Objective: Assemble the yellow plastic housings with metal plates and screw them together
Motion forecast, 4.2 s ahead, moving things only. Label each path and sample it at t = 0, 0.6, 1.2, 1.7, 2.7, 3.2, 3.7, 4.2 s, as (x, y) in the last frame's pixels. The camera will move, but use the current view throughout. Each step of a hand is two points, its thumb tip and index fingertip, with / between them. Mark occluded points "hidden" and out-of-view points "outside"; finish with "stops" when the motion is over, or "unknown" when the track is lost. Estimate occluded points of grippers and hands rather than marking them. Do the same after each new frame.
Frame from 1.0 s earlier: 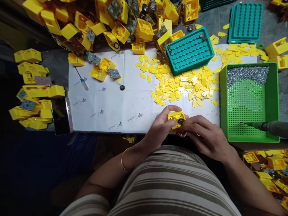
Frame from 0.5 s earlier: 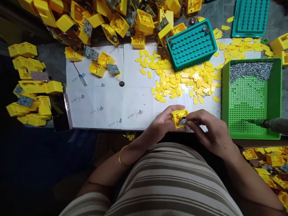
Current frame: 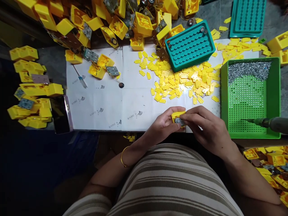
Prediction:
yellow plastic housing: (179, 118) (179, 118) (183, 114) (189, 116) (196, 112) (212, 108) (208, 111) (207, 110)
small grey metal plate: (180, 121) (179, 119) (183, 119) (190, 120) (196, 112) (212, 108) (209, 111) (208, 113)
left hand: (185, 125)/(186, 112) (186, 121)/(187, 112) (189, 121)/(187, 109) (197, 122)/(195, 110) (199, 112)/(199, 106) (216, 109)/(214, 100) (214, 114)/(212, 105) (210, 115)/(211, 104)
right hand: (187, 124)/(179, 119) (186, 121)/(181, 121) (188, 119)/(183, 118) (197, 118)/(192, 115) unknown

